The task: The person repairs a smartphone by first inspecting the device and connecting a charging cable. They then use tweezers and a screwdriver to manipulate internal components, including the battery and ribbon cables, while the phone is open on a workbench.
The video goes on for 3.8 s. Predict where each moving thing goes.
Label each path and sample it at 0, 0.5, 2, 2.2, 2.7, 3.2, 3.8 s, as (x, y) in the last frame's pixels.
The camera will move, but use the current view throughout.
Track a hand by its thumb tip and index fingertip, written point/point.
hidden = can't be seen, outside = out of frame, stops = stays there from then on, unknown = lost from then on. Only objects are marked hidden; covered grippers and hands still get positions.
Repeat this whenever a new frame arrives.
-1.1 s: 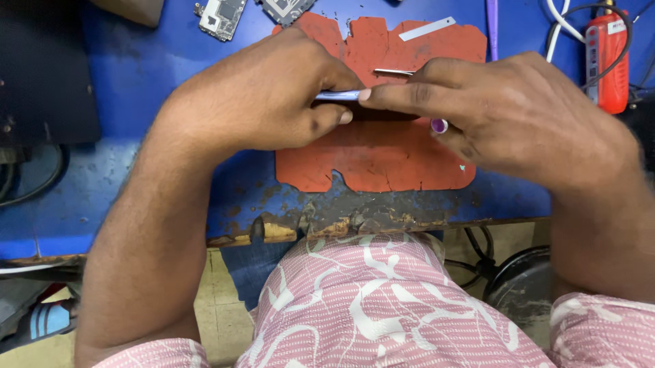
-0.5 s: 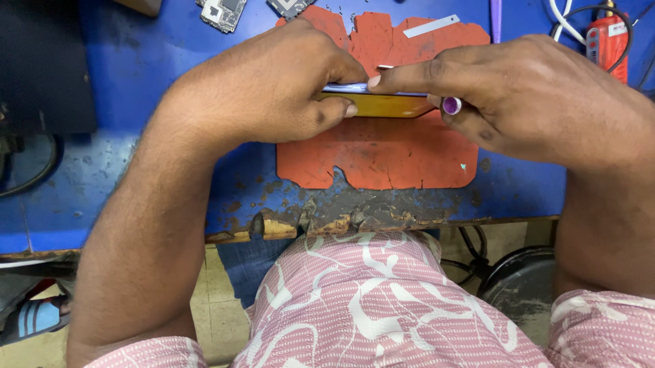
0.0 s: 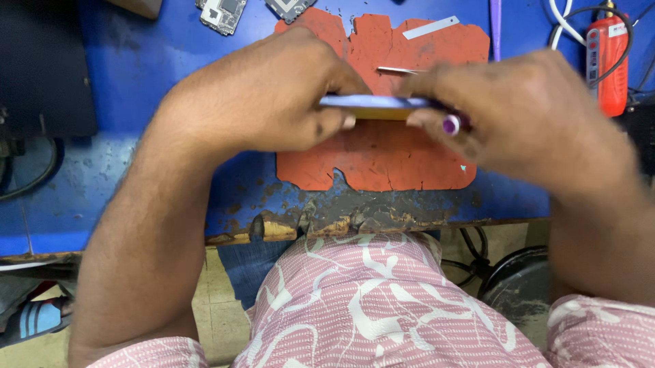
opened blue smartphone: (370, 106) (353, 157) stops
purple-handled precision knife: (451, 124) (410, 224) (481, 22) (479, 25) (471, 41) (447, 135) (437, 129)
left hand: (340, 133)/(361, 109) (375, 90)/(376, 62) (376, 59)/(375, 37) (378, 60)/(374, 48) (378, 73)/(370, 66) (356, 137)/(362, 116) (357, 140)/(361, 120)
right hand: (425, 127)/(411, 94) (389, 195)/(389, 174) (455, 29)/outside (452, 33)/outside (443, 52)/(523, 9) (435, 137)/(456, 128) (418, 142)/(435, 128)

